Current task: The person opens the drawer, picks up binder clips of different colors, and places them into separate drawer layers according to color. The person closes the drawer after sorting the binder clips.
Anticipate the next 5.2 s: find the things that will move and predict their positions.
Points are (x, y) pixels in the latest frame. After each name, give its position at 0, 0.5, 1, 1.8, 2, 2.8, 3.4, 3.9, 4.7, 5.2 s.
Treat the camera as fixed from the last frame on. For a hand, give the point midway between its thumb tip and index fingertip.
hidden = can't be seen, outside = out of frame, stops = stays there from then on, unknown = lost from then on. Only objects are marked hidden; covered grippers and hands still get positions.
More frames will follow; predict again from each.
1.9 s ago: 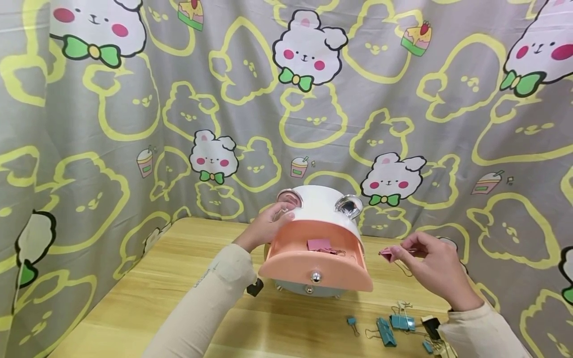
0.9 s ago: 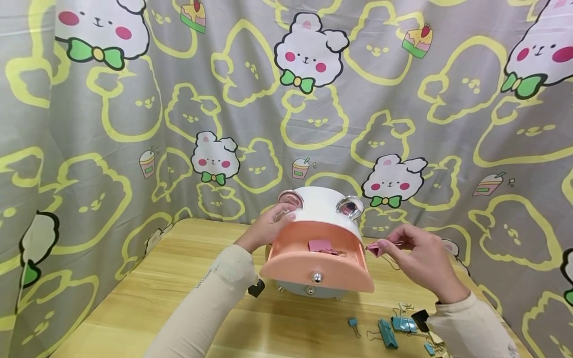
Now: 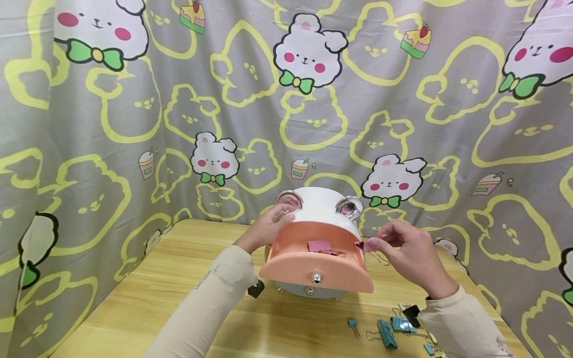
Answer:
pink binder clip: (364, 246) (348, 248) (347, 248) (345, 251) (345, 251) (345, 251) hidden hidden hidden hidden
pink drawer: (316, 266) (316, 266) (316, 266) (316, 266) (316, 266) (318, 263) (318, 246) (318, 241) (317, 236) (317, 236)
left hand: (297, 214) (296, 215) (296, 215) (296, 215) (297, 219) (297, 237) (296, 235) (295, 233) (297, 223) (310, 216)
right hand: (378, 244) (368, 245) (362, 247) (356, 243) (356, 236) (348, 240) (345, 237) (346, 236) stops

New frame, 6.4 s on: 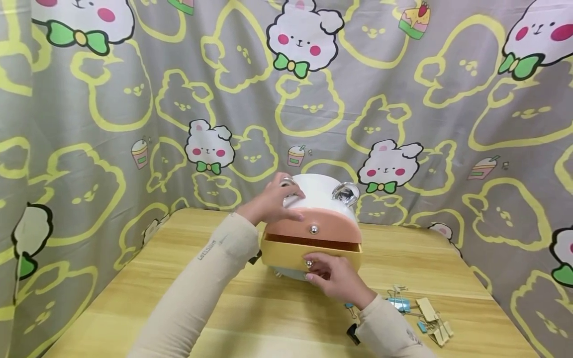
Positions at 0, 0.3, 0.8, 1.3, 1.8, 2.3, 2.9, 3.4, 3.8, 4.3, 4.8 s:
yellow drawer: (311, 257) (310, 262) (313, 270) stops
small yellow binder clips: (441, 332) (441, 332) (441, 332) (441, 332) (441, 332) hidden hidden hidden hidden (443, 317) (443, 317)
right hand: (305, 270) (303, 281) (304, 295) (305, 302) (338, 287) (403, 253) (424, 302) (423, 318) (424, 321) (431, 327) (431, 325)

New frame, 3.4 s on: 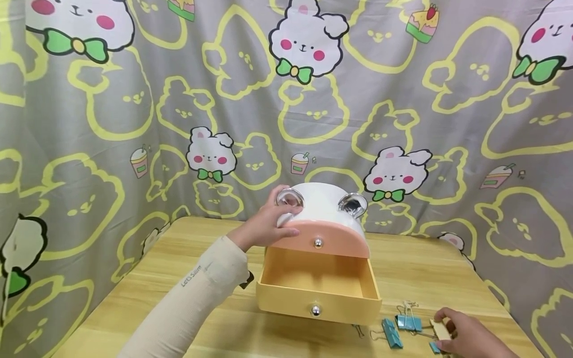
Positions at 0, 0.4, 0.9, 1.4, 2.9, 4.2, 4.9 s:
large yellow binder clip: (441, 330) (441, 330) (441, 330) (441, 330) (446, 331) (447, 348) (447, 348)
right hand: (436, 337) (438, 340) (446, 347) (445, 346) (452, 333) (452, 324) (445, 317)

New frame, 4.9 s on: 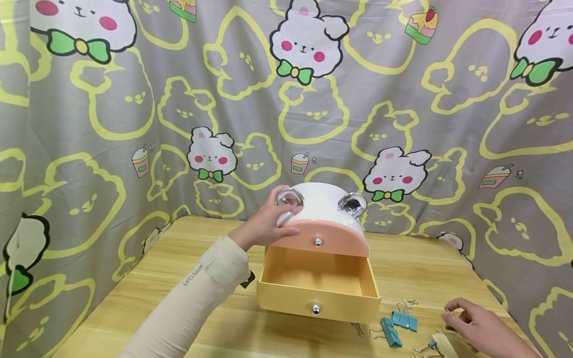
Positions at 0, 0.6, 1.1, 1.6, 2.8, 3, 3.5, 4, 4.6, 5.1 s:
small yellow binder clips: hidden (446, 312) (442, 305) (428, 293) (391, 275) (382, 273) (371, 271) (337, 282) stops
right hand: (444, 316) (434, 298) (429, 285) (425, 271) (395, 254) (386, 253) (376, 252) (377, 257) (396, 268) (418, 295)

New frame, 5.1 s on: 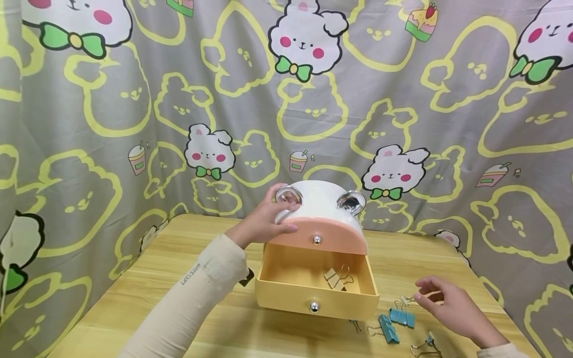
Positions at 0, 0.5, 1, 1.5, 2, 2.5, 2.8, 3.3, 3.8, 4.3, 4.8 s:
large yellow binder clip: (442, 342) (442, 342) (442, 342) (443, 341) (446, 335) (444, 327) (444, 322) (441, 314) (439, 305) (435, 300) (426, 295)
right hand: (416, 293) (433, 329) (439, 344) (439, 347) (443, 341) (441, 334) (438, 328) (437, 317) (436, 306) (432, 298) (428, 293)

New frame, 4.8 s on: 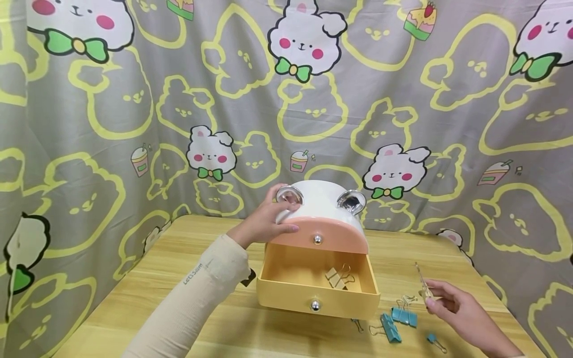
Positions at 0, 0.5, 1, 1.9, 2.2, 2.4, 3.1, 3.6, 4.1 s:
large yellow binder clip: (427, 293) (421, 289) (418, 283) (410, 276) (402, 272) (397, 269) (384, 269) (371, 266) (356, 286)
right hand: (429, 291) (426, 283) (426, 278) (413, 269) (406, 267) (402, 265) (385, 265) (371, 266) (370, 263)

